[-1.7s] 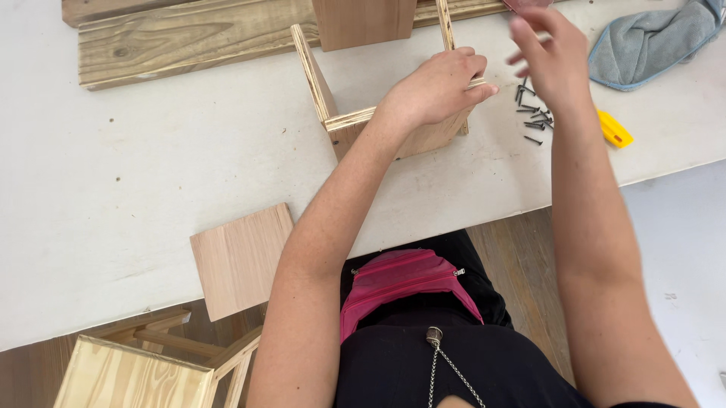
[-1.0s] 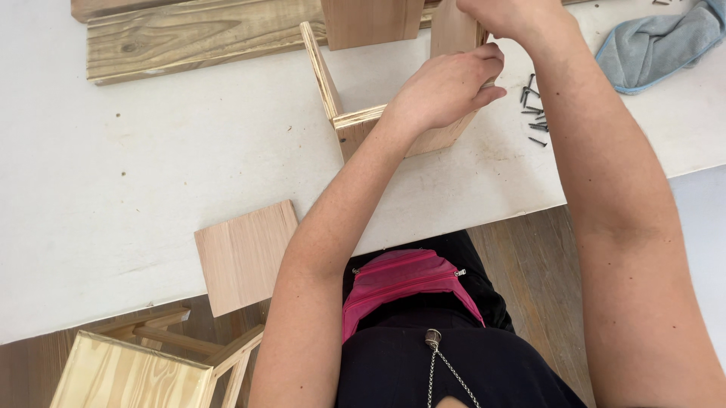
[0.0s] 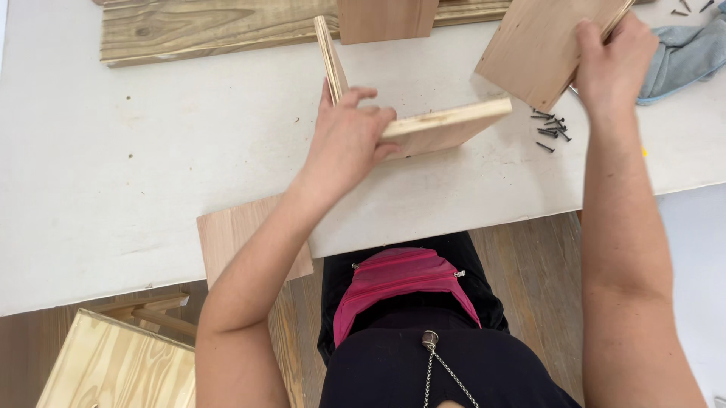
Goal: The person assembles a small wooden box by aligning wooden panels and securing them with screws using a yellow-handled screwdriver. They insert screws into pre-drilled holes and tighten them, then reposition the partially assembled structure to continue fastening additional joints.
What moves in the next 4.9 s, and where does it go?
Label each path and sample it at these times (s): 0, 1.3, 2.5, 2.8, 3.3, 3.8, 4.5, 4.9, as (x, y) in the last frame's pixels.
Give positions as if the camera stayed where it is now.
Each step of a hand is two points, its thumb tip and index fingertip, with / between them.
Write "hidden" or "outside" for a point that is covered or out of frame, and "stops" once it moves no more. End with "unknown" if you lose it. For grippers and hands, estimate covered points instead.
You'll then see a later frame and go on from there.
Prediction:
small square plywood panel with drilled holes: (547, 45) (533, 54) (546, 61) stops
small square plywood panel with drilled holes: (332, 66) (356, 142) (355, 141) (354, 132) (344, 84) (336, 81) (365, 128) (358, 127)
larger rectangular plywood panel: (437, 129) (441, 185) (439, 185) (432, 178) (424, 151) (436, 113) (471, 97) (466, 98)
yellow-handled screwdriver: (643, 152) (643, 152) (643, 152) (643, 152) (643, 152) (643, 152) (618, 125) (610, 163)
left hand: (401, 152)/(387, 133) (402, 215)/(420, 192) (400, 214)/(419, 191) (409, 200)/(414, 191) (385, 170)/(386, 121) (381, 134)/(377, 115) (450, 162)/(423, 139) (448, 164)/(422, 144)
right hand: (588, 24)/(607, 45) (515, 83)/(554, 77) (540, 111)/(534, 105) (458, 221)/(467, 181) (448, 150)/(451, 125) (458, 94)/(464, 64) (614, 143)/(634, 130) (629, 187)/(622, 181)

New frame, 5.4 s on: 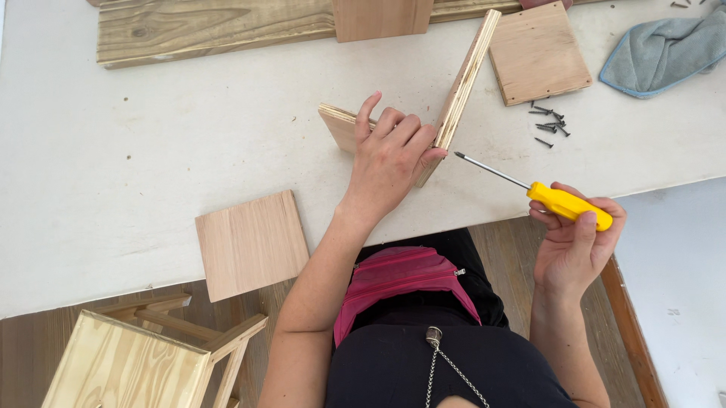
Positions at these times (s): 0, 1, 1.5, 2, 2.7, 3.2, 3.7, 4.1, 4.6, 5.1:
yellow-handled screwdriver: (542, 194) (538, 194) (538, 195) (531, 192) (529, 204) (535, 197) (536, 201) (528, 202) (533, 199) (538, 191)
right hand: (595, 213)/(593, 205) (587, 212)/(589, 203) (589, 214)/(587, 204) (603, 205)/(565, 197) (567, 203)/(549, 209) (558, 207)/(580, 197) (553, 221)/(570, 212) (547, 206)/(536, 200) (559, 189)/(547, 212) (565, 181)/(556, 223)

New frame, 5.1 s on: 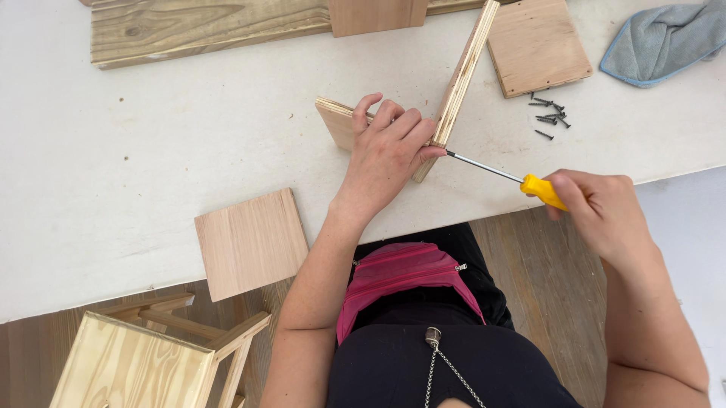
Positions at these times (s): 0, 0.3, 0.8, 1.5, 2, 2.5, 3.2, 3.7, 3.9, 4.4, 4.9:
yellow-handled screwdriver: (535, 186) (541, 180) (545, 177) (544, 182) (547, 180) (553, 171) (533, 192) (536, 193) (542, 188) (543, 181) (548, 179)
left hand: (449, 144)/(422, 138) (450, 144)/(422, 138) (449, 145)/(421, 139) (457, 145)/(423, 136) (458, 147)/(424, 135) (457, 148)/(424, 136) (442, 158)/(426, 136) (441, 158)/(426, 136) (443, 158)/(424, 137) (441, 159)/(428, 135) (435, 156)/(427, 132)
right hand: (562, 174)/(554, 218) (534, 186)/(552, 173) (551, 174)/(557, 167) (543, 204)/(560, 160) (540, 198)/(562, 172) (555, 158)/(568, 157) (535, 197)/(540, 185) (531, 199)/(533, 181) (536, 188)/(544, 174) (539, 182)/(551, 174) (535, 171)/(553, 166)

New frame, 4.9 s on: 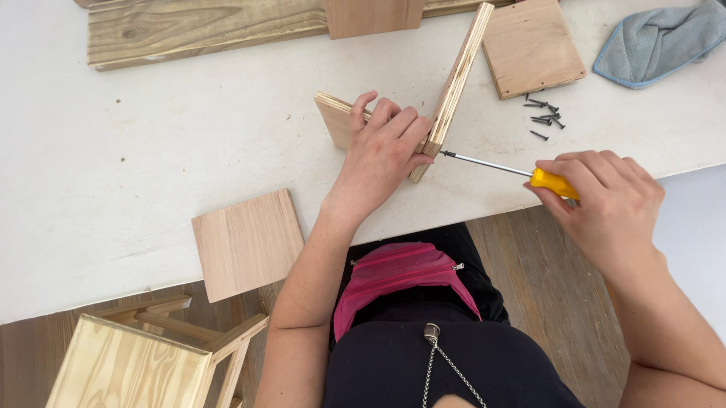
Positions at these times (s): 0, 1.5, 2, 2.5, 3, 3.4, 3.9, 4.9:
yellow-handled screwdriver: (542, 179) (534, 195) (530, 193) (535, 190) (539, 185) (546, 178) (607, 118) (623, 113)
left hand: (431, 157)/(422, 133) (447, 142)/(423, 139) stops
right hand: (529, 171)/(547, 167) (527, 200)/(534, 186) (523, 198)/(531, 184) (522, 188)/(547, 180) (523, 186)/(539, 166) (531, 175)/(544, 161) (596, 118)/(607, 108) (439, 150)/(441, 158)

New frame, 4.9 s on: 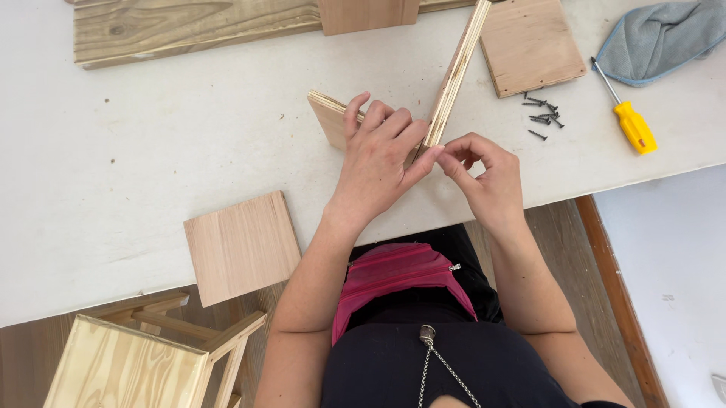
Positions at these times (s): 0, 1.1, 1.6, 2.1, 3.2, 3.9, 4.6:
small square plywood panel with drilled holes: (341, 120) (341, 119) (339, 122) (337, 124) (345, 123) (351, 126) (309, 110)
larger rectangular plywood panel: (453, 82) (452, 81) (452, 82) (451, 81) (456, 81) (459, 81) (460, 98)
black screw: (441, 155) (444, 155) (441, 154) hidden (515, 122) hidden hidden
left hand: (444, 147)/(419, 145) (445, 143)/(421, 143) (445, 142)/(421, 142) (445, 142)/(421, 142) (441, 142)/(420, 141) (448, 146)/(423, 138) (315, 114)/(329, 129)
right hand: (437, 150)/(439, 159) (435, 157)/(444, 153) (439, 155)/(442, 165) (442, 151)/(444, 162) (520, 121)/(523, 122) (475, 103)/(497, 51) (472, 105)/(464, 79)

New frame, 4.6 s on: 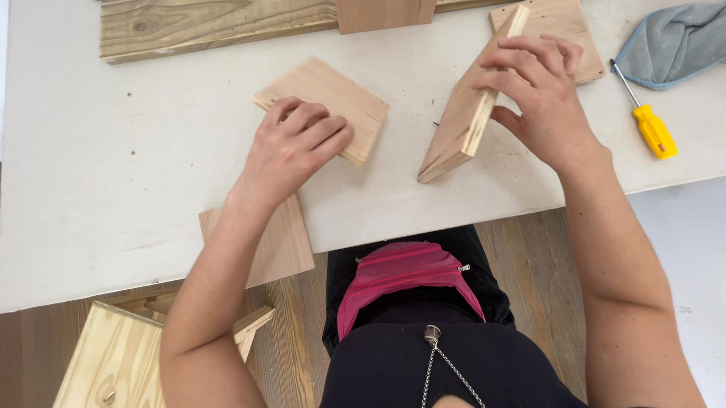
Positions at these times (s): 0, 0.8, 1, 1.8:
small square plywood panel with drilled holes: (323, 108) (275, 103) (276, 103) (272, 112)
left hand: (329, 113)/(342, 127) (267, 141)/(291, 123) (267, 144)/(293, 122) (442, 176)/(439, 131)
right hand: (485, 106)/(478, 80) (504, 103)/(495, 103) (504, 102)/(493, 101) (461, 122)/(464, 120)

